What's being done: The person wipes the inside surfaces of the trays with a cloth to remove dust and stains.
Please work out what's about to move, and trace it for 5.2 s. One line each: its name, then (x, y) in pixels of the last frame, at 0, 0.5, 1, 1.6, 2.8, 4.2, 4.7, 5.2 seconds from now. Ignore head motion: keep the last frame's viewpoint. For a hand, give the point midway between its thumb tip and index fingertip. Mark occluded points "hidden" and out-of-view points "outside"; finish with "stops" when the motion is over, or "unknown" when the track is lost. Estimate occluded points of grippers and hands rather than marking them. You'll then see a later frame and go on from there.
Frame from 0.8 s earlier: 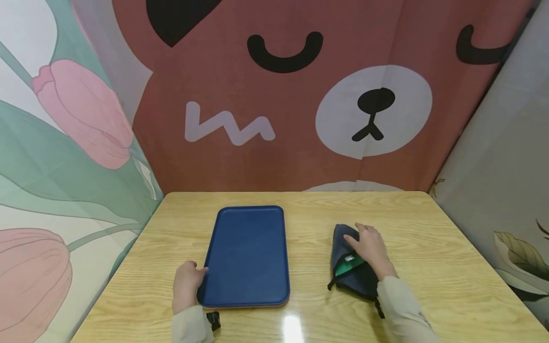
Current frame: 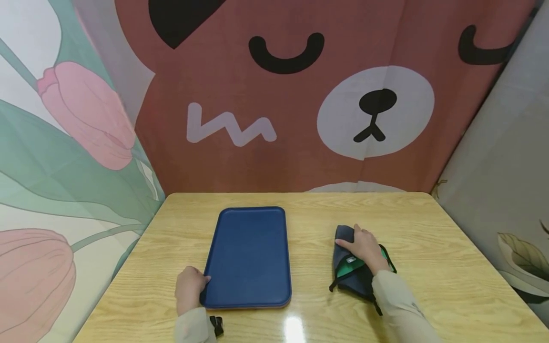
dark blue plastic tray: (249, 254) (249, 254) (249, 254) (247, 254) (252, 253) (297, 251) (307, 255) (319, 261)
dark gray and green cloth: (357, 265) (356, 268) (354, 270) (359, 272) (360, 276) (354, 264) (349, 262) (343, 258)
left hand: (207, 282) (206, 281) (203, 278) (205, 273) (217, 266) (263, 271) (272, 273) (280, 281)
right hand: (350, 233) (349, 240) (350, 250) (360, 242) (358, 244) (354, 220) (343, 215) (333, 213)

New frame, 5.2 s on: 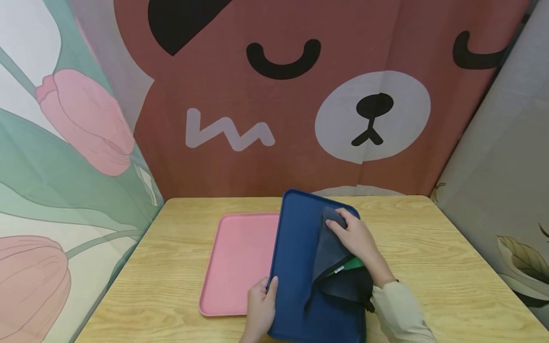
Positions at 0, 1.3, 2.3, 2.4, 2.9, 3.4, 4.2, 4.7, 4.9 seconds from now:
dark blue plastic tray: (318, 265) (340, 273) (340, 273) (340, 273) (339, 271) (334, 270) (319, 266) stops
dark gray and green cloth: (341, 262) (334, 249) (334, 250) (335, 249) (340, 249) (345, 250) (358, 256) stops
left hand: (279, 286) (295, 300) (295, 301) (296, 301) (294, 300) (291, 297) (283, 292) stops
right hand: (331, 217) (323, 204) (327, 204) (328, 204) (334, 204) (340, 207) (359, 215) stops

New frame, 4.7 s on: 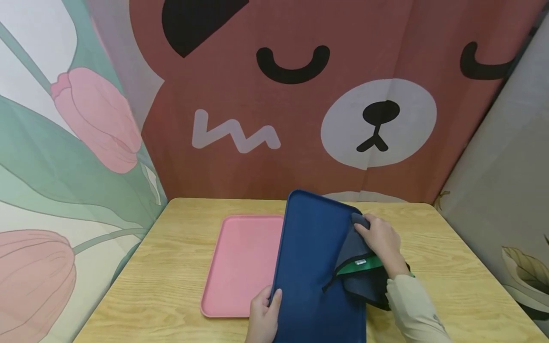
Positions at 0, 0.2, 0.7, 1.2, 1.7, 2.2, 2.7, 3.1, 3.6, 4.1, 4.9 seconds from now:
dark blue plastic tray: (321, 269) (321, 268) (322, 268) (327, 270) (331, 272) (333, 274) (336, 276) (336, 275) (334, 273) (327, 268) (317, 265)
dark gray and green cloth: (362, 262) (361, 262) (351, 259) (341, 257) (329, 257) (322, 260) (319, 261) (320, 261) (325, 261) (334, 261) (348, 264)
left hand: (285, 291) (285, 291) (287, 292) (291, 295) (295, 297) (297, 302) (297, 304) (297, 301) (297, 297) (290, 293) (282, 289)
right hand: (362, 221) (362, 221) (353, 219) (339, 215) (324, 214) (315, 216) (312, 218) (314, 217) (318, 219) (329, 218) (349, 224)

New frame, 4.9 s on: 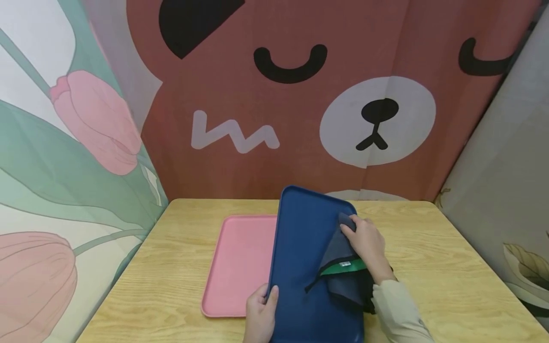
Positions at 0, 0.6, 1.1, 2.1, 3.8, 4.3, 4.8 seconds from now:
dark gray and green cloth: (347, 263) (351, 263) (348, 262) (343, 265) (300, 272) stops
left hand: (281, 288) (280, 284) (280, 281) (279, 306) (285, 308) unknown
right hand: (349, 222) (350, 224) (349, 222) (340, 224) (284, 227) stops

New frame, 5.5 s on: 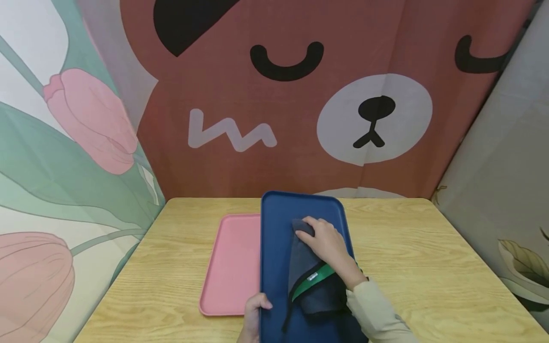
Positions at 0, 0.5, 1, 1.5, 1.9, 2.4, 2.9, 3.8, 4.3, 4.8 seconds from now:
dark gray and green cloth: (315, 272) (322, 269) (331, 266) (339, 266) (341, 267) (336, 270) (329, 273) (314, 280) (305, 282) (299, 285)
right hand: (301, 228) (312, 225) (324, 224) (336, 225) (337, 226) (332, 228) (323, 231) (304, 235) (293, 236) (284, 238)

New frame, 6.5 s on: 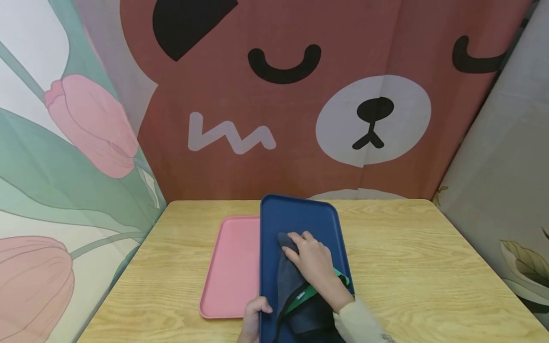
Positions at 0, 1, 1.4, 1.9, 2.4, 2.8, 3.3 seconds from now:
dark gray and green cloth: (304, 290) (328, 287) (332, 286) (326, 290) (313, 297) (304, 301) (292, 305)
right hand: (287, 243) (316, 243) (324, 244) (318, 247) (301, 252) (290, 255) (276, 258)

